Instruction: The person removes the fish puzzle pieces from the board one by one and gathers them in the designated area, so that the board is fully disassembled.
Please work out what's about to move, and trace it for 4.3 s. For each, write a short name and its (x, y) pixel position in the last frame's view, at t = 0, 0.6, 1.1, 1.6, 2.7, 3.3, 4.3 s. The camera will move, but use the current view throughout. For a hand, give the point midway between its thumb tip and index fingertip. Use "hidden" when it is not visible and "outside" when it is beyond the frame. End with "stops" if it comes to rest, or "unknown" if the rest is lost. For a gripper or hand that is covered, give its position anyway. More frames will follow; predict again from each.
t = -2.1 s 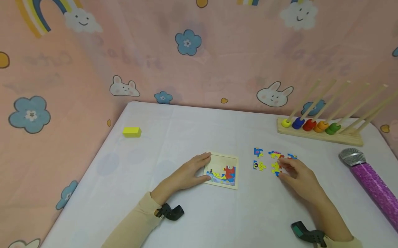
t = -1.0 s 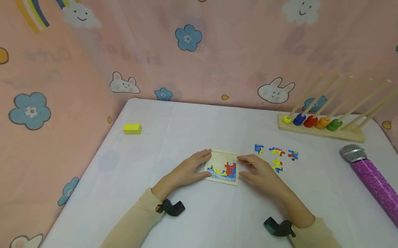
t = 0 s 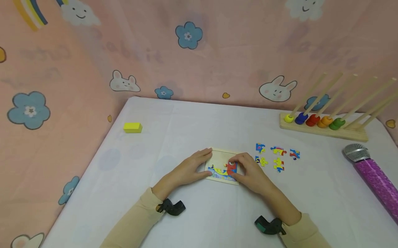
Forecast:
red jigsaw piece: (231, 167) (231, 167) (233, 164) (251, 158) (295, 167) stops
right hand: (235, 168) (235, 166) (238, 163) (256, 158) (299, 167) (299, 166) (248, 164)

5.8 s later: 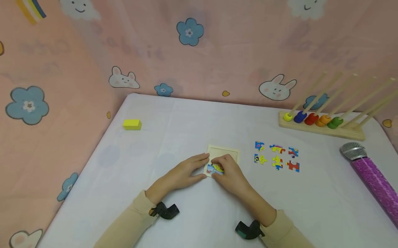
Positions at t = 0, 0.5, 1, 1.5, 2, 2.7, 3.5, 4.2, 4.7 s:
light blue corner jigsaw piece: (211, 169) (211, 169) (211, 168) (212, 168) (223, 166) (260, 171) stops
right hand: (217, 167) (218, 168) (218, 167) (218, 167) (229, 164) (265, 170) (264, 171) (258, 169) (240, 170)

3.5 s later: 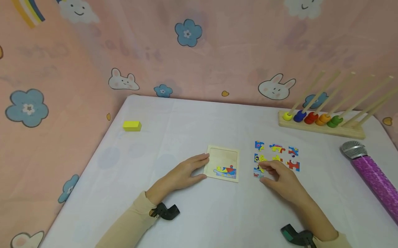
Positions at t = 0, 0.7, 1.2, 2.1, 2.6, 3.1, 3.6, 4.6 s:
right hand: (264, 171) (258, 169) (240, 170) (224, 172) stops

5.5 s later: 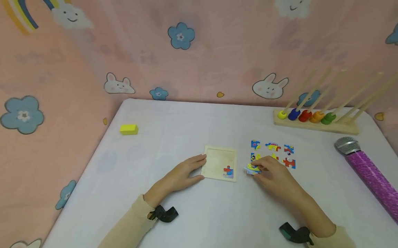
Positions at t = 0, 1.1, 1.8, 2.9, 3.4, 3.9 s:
yellow and blue edge jigsaw piece: (252, 169) (274, 174) stops
right hand: (258, 169) (279, 175) (280, 172) (247, 166) (233, 167) (232, 171)

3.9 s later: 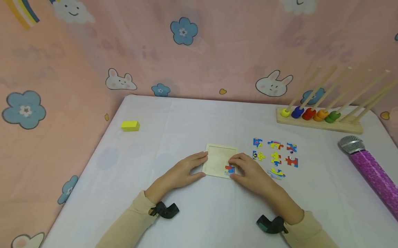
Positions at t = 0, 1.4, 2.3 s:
red and blue corner jigsaw piece: (230, 169) (229, 169) (243, 164)
right hand: (234, 169) (233, 168) (248, 163)

